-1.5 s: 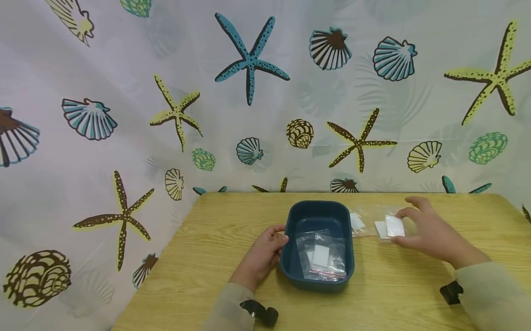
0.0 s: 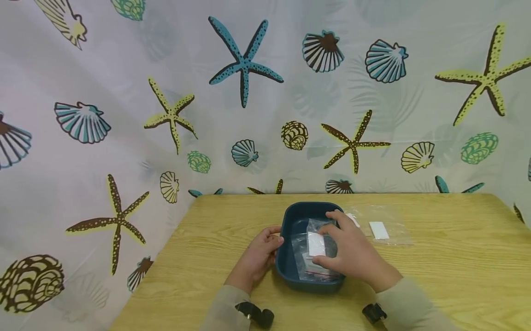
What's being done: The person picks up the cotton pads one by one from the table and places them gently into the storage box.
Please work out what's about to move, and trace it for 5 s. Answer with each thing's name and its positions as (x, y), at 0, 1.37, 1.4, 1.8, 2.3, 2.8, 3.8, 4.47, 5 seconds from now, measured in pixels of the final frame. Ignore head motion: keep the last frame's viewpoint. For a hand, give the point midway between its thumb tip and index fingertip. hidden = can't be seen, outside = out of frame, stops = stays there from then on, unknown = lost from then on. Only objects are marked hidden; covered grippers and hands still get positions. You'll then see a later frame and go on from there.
white cotton pad in clear bag: (316, 244) (311, 269) stops
right hand: (297, 239) (317, 224) (318, 223) (333, 220) (345, 218) (353, 222) (353, 228) (354, 232) (357, 233)

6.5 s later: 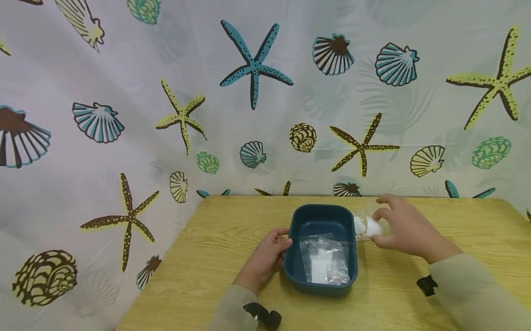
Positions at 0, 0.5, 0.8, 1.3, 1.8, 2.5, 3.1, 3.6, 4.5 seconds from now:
white cotton pad in clear bag: (374, 227) (342, 231) (328, 235) (319, 257) stops
right hand: (349, 224) (320, 226) (308, 229) (310, 229) (315, 227) (322, 226) (334, 222) (345, 223) (349, 217)

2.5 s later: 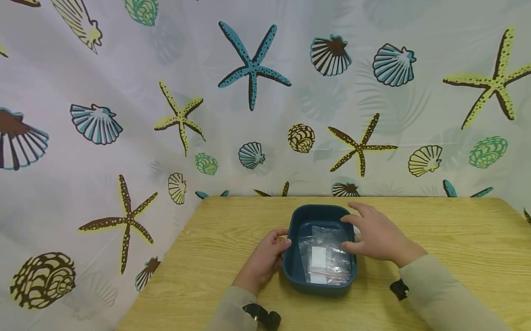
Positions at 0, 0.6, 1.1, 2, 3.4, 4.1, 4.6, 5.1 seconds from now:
right hand: (321, 226) (333, 222) (344, 223) (348, 218) (343, 219) (338, 219) (339, 227) (344, 227)

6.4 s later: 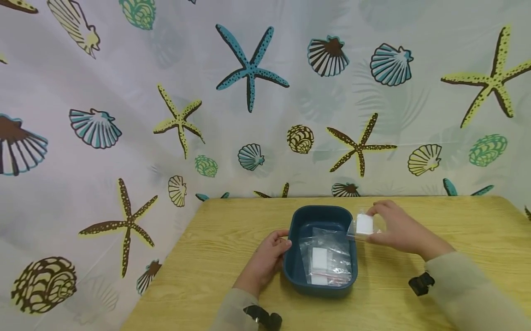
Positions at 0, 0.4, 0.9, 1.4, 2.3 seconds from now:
white cotton pad in clear bag: (364, 224) (347, 229) (329, 234) (321, 254) (321, 254)
right hand: (342, 222) (328, 226) (312, 229) (306, 231) (320, 224)

